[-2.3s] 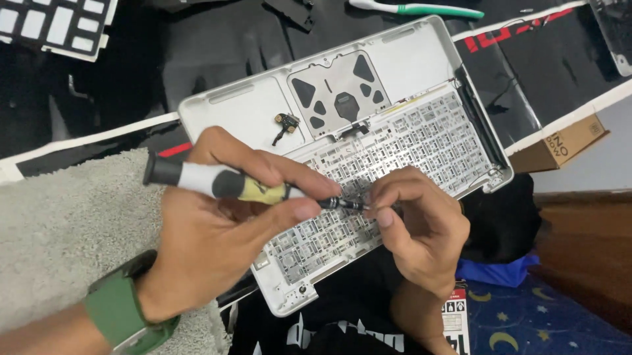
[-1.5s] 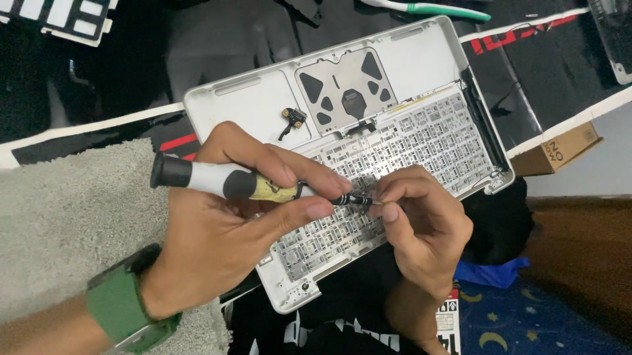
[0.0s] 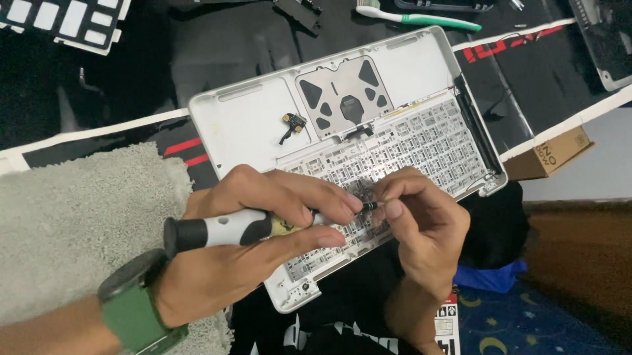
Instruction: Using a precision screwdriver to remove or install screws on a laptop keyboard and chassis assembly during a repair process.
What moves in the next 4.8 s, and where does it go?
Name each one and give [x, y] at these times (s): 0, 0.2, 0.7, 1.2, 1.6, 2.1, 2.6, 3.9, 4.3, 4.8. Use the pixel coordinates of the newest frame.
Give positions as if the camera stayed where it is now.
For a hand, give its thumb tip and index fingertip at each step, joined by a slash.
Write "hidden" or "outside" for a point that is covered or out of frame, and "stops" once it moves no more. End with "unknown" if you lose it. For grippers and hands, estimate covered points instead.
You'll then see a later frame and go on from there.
black and white precision screwdriver with yellow tape: [278, 225] [279, 225] [279, 226] [277, 235] [275, 233] [278, 232] [283, 236] [290, 266] stops
left hand: [325, 251]/[311, 219] [326, 251]/[310, 219] [324, 253]/[311, 221] [327, 260]/[314, 232] [324, 260]/[308, 226] [322, 261]/[312, 224] [319, 261]/[311, 225] [340, 285]/[317, 248] [340, 297]/[316, 253] [339, 295]/[317, 251]
right hand: [388, 199]/[382, 201] [388, 199]/[382, 201] [389, 199]/[383, 203] [389, 203]/[383, 202] [390, 204]/[385, 204] [388, 204]/[382, 204] [387, 220]/[383, 219] [414, 207]/[401, 211] [414, 212]/[402, 213] [414, 212]/[403, 211]

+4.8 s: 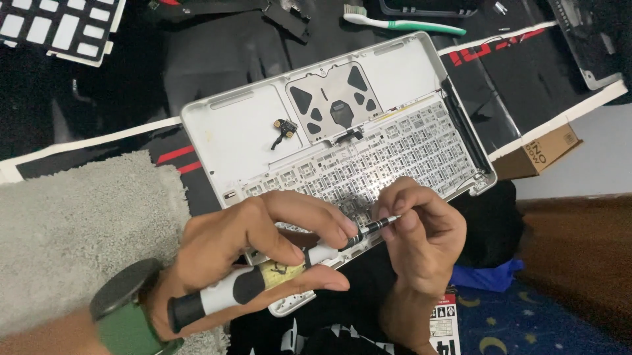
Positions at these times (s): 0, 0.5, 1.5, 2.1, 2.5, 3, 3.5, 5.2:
black and white precision screwdriver with yellow tape: [278, 271] [280, 265] [272, 246] [271, 246] [270, 244] [270, 242] [269, 225] [403, 225]
left hand: [329, 297]/[304, 254] [332, 278]/[301, 250] [331, 266]/[283, 230] [331, 264]/[286, 228] [329, 265]/[281, 228] [326, 262]/[283, 225] [321, 262]/[291, 217] [304, 341]/[325, 195]
right hand: [403, 214]/[393, 213] [394, 215]/[391, 209] [379, 221]/[382, 205] [380, 216]/[382, 210] [379, 219]/[380, 213] [371, 221]/[375, 210] [337, 249]/[345, 205] [394, 262]/[367, 249]

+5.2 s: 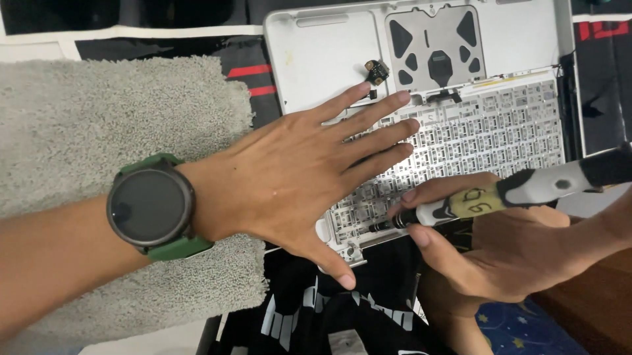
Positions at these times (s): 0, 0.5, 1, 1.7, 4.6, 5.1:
black and white precision screwdriver with yellow tape: [478, 201] [475, 205] [475, 202] [456, 201] [377, 193] [393, 188]
right hand: [453, 238]/[427, 217] [455, 243]/[425, 230] [466, 226]/[423, 222] [440, 218]/[399, 248] unknown

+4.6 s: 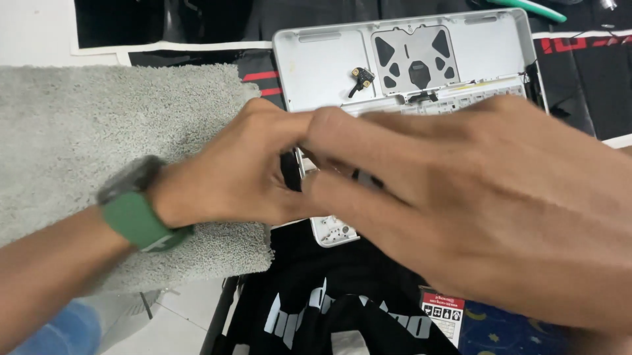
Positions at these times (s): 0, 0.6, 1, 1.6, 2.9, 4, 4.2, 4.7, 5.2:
black and white precision screwdriver with yellow tape: [363, 177] [376, 174] [337, 150] [256, 108] [267, 146] [268, 153] [268, 154] [272, 158] [275, 149]
small circuit board with black cable: [361, 79] [361, 79] [361, 79] [354, 68] [346, 116] [340, 127] [340, 129] [341, 131] [343, 126]
left hand: [354, 208]/[371, 153] [352, 202]/[380, 144] [356, 182]/[341, 164] [327, 91]/[308, 73] [346, 138]/[318, 120] [345, 136]/[313, 131] [343, 135]/[312, 133] [345, 144]/[315, 141] [349, 143]/[324, 129]

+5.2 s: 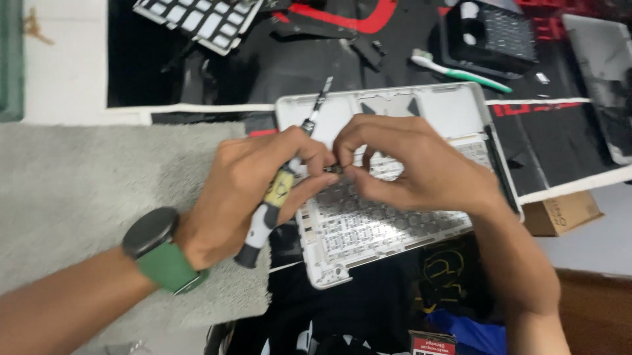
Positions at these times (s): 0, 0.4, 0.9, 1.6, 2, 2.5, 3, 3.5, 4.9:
black and white precision screwdriver with yellow tape: [279, 187] [283, 169] [290, 159] [288, 153] [286, 156] [299, 257] [302, 265] [299, 260] [299, 257]
small circuit board with black cable: [335, 170] [329, 163] [327, 161] [324, 152] [321, 152] stops
left hand: [340, 183]/[320, 172] [330, 177]/[319, 163] [329, 174]/[319, 166] [323, 159]/[317, 156] [326, 158]/[317, 154] [361, 256]/[342, 248] [361, 262]/[343, 258] [354, 258]/[342, 254] [352, 256]/[337, 254]
right hand: [346, 170]/[342, 167] [393, 153]/[413, 158] [401, 153]/[396, 152] [391, 141]/[384, 112] [390, 145]/[386, 107] [413, 163]/[423, 119] [401, 184]/[410, 141] [398, 188]/[407, 147] [393, 193]/[415, 145]

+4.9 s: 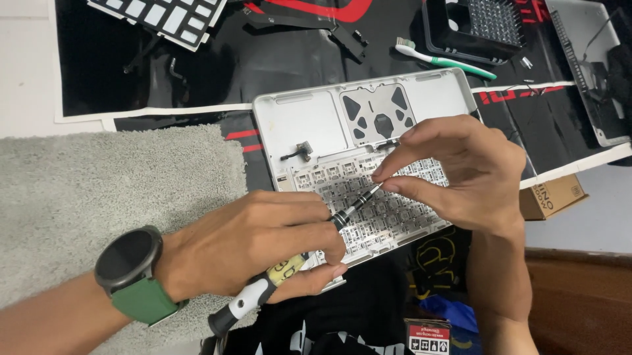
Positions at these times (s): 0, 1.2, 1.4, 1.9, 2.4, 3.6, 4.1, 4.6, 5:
right hand: [383, 191]/[405, 140] [379, 187]/[383, 181] [378, 188]/[382, 180] [378, 191]/[381, 184] [383, 201]/[382, 192] [385, 186]/[382, 178] [385, 186]/[381, 181] [388, 185]/[382, 182] [391, 193]/[382, 189]

